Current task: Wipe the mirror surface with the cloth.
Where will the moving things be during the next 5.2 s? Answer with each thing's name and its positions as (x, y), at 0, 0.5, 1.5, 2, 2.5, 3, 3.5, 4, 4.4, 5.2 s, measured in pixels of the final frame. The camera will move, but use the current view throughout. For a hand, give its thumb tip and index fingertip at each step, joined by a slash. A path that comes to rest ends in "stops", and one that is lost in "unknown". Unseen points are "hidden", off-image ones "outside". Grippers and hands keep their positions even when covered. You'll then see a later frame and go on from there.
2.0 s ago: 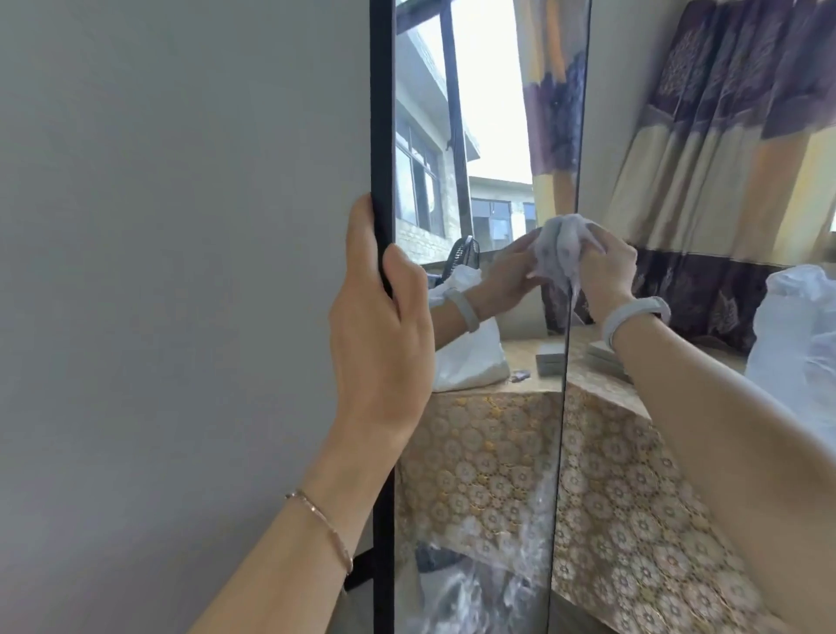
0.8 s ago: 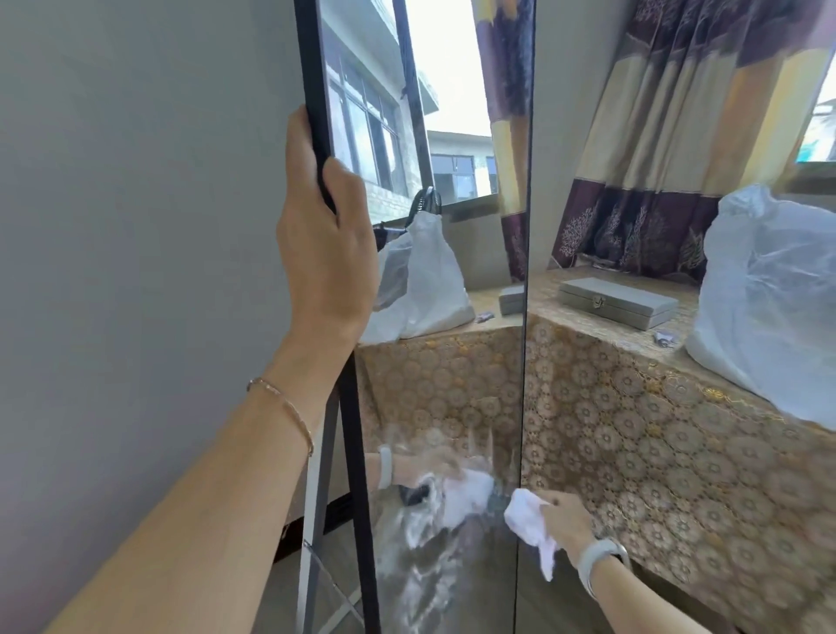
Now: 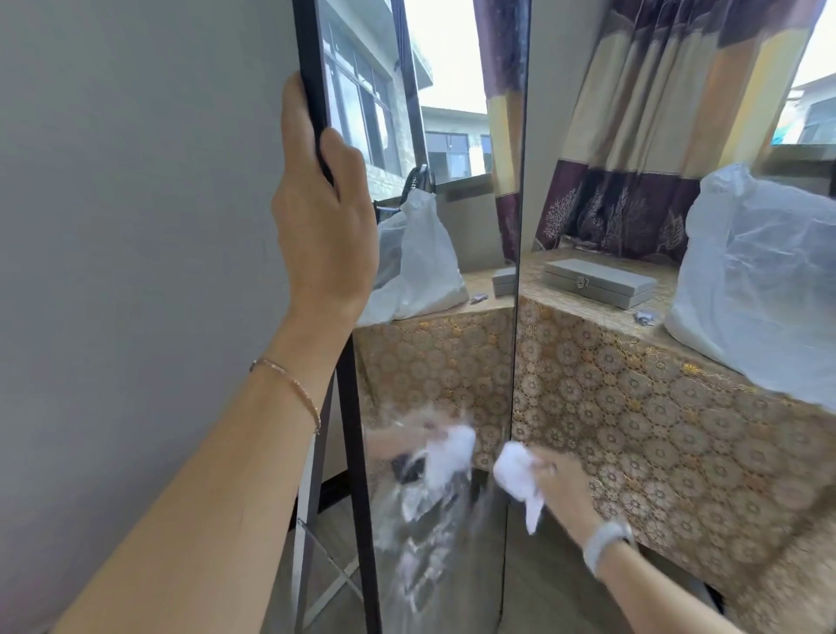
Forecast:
white cloth: (519, 478) (473, 437) (486, 519) (407, 569) (394, 302) outside (414, 624) (468, 553) outside outside
left hand: (331, 135)/(306, 74) (314, 162)/(283, 111) (355, 338)/(337, 273) (351, 336)/(338, 273) (309, 307)/(362, 288) (363, 386)/(364, 330) (367, 420)/(362, 366) (382, 488)/(384, 513) (367, 534)/(362, 574) (378, 598)/(387, 605)
right hand: (536, 470)/(521, 458) (479, 433)/(464, 435) (496, 512)/(476, 512) (416, 543)/(394, 544) (426, 282)/(407, 254) outside (418, 607)/(407, 627) (493, 555)/(471, 553) outside (470, 624)/(473, 623)

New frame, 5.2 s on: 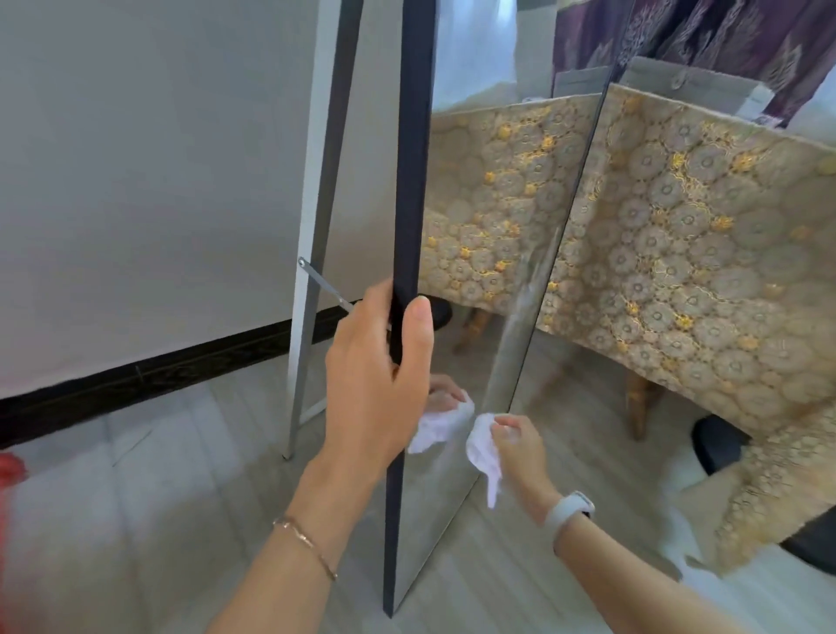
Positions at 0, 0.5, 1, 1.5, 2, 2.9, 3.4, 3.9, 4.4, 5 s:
white cloth: (486, 450) (545, 249) (563, 285) (549, 397) (546, 300) (546, 496) (587, 496) (527, 563) (524, 472) (535, 497)
left hand: (426, 298)/(435, 314) (422, 287)/(442, 330) (423, 294)/(437, 334) (416, 302)/(424, 337) (424, 295)/(443, 331) (558, 543)/(519, 436) (583, 510)/(549, 447) (545, 481)/(527, 497) (502, 440)/(497, 397) (493, 413)/(497, 419)
right hand: (488, 421)/(490, 422) (540, 264)/(544, 246) (590, 258)/(583, 253) (562, 368)/(547, 363) (552, 300)/(545, 297) (545, 458)/(539, 467) (564, 456)/(566, 465) (560, 453)/(553, 449) (557, 436)/(545, 420) (547, 486)/(519, 473)

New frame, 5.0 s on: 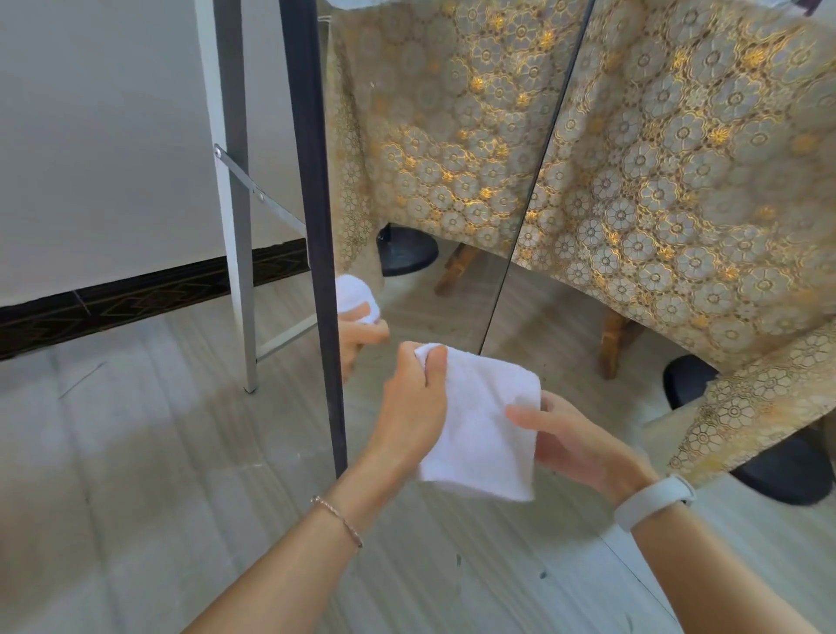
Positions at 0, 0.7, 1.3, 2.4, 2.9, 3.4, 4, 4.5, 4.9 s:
white cloth: (481, 424) (522, 425) (497, 346) (502, 213) (377, 372) (455, 321) (418, 493) (519, 317) (498, 314)
left hand: (440, 337)/(447, 344) (519, 392)/(497, 359) (477, 358)/(468, 321) (321, 284)/(350, 316) (315, 298)/(342, 333) (321, 336)/(357, 375) (318, 352)/(349, 388) (336, 362)/(347, 391) (333, 357)/(343, 376)
right hand: (491, 411)/(469, 401) (538, 383)/(542, 371) (506, 317)/(490, 314) (514, 196)/(509, 182) (377, 379)/(360, 364) (438, 333)/(434, 330) (435, 474)/(406, 464) (526, 311)/(529, 300) (484, 324)/(488, 312)

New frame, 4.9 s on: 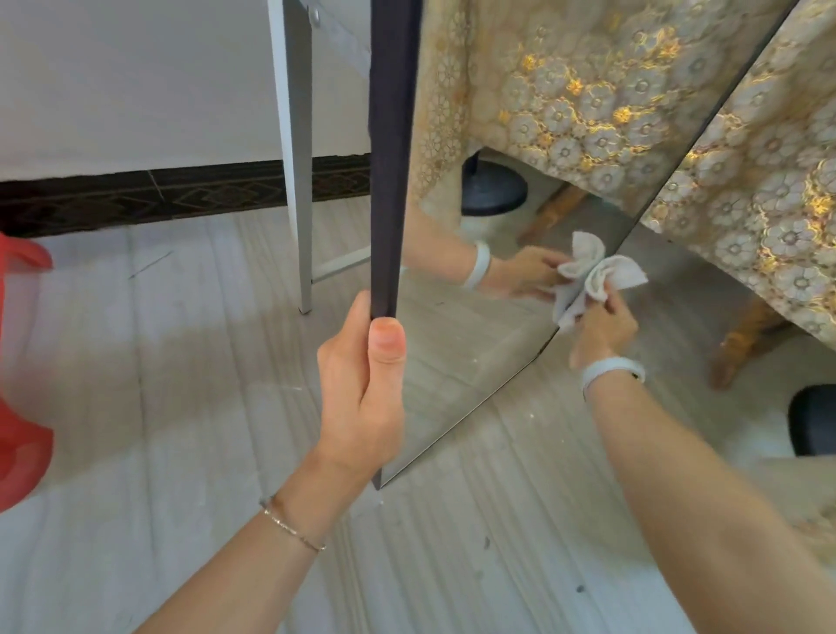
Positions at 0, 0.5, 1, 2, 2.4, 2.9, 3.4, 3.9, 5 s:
white cloth: (606, 282) (651, 233) (574, 344) (484, 394) (522, 366) (436, 455) (364, 521) (426, 501) (561, 339)
left hand: (389, 299)/(399, 324) (390, 296)/(396, 341) (392, 304)/(396, 349) (392, 314)/(398, 350) (396, 315)/(399, 351) (388, 324)/(394, 362) (388, 328)/(385, 375) (432, 530)/(413, 494) (383, 444)/(384, 452)
right hand: (584, 292)/(592, 278) (630, 249)/(638, 228) (596, 356)/(594, 328) (491, 406)/(473, 388) (534, 388)/(522, 355) (456, 478)/(433, 448) (395, 523)/(368, 506) (441, 481)/(435, 469) (565, 338)/(561, 329)

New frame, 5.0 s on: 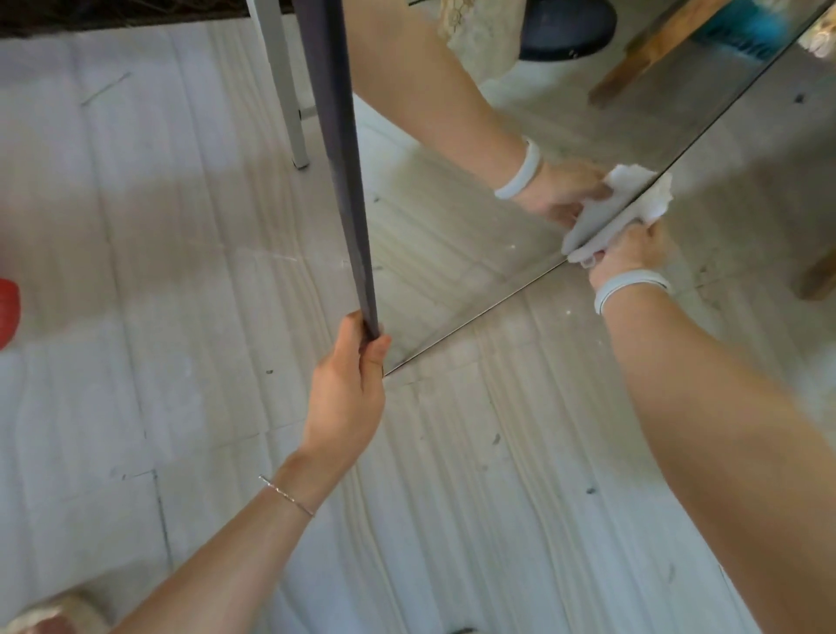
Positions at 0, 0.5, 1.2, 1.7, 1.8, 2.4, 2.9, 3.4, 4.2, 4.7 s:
white cloth: (630, 218) (588, 288) (408, 374) (492, 318) (444, 346) (387, 455) (394, 461) (413, 451) (428, 464) (474, 413)
left hand: (381, 328)/(381, 337) (379, 331)/(385, 347) (380, 336)/(376, 333) (381, 333)/(384, 327) (382, 335)/(383, 334) (369, 418)/(387, 407) (408, 409)/(438, 412) (416, 417)/(440, 416) (404, 439)/(402, 432) (457, 450)/(469, 407)
right hand: (635, 216)/(633, 204) (603, 297)/(606, 283) (421, 398)/(397, 366) (507, 325)/(498, 306) (442, 370)/(434, 345) (410, 425)/(407, 414) (387, 420)/(394, 385) (431, 429)/(434, 393) (446, 455)/(455, 449) (469, 388)/(452, 383)

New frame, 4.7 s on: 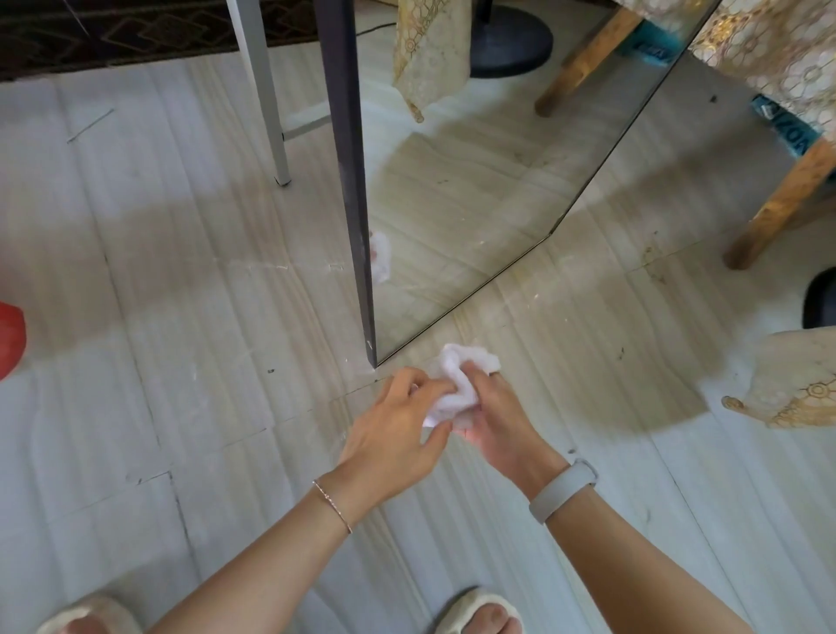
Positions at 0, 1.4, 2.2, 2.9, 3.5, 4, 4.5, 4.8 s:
white cloth: (460, 383) (545, 259) (369, 416) (354, 364) (328, 349) (371, 338) hidden (299, 235)
left hand: (448, 413)/(455, 377) (377, 320)/(365, 318) (337, 300)/(374, 307) (242, 188)/(325, 241) (309, 179)/(371, 202) (280, 22)/(357, 96) unknown
right hand: (454, 363)/(438, 363) (546, 253)/(552, 249) (375, 398)/(376, 395) (363, 378)/(359, 374) (356, 383)/(329, 354) (403, 356)/(377, 331) unknown

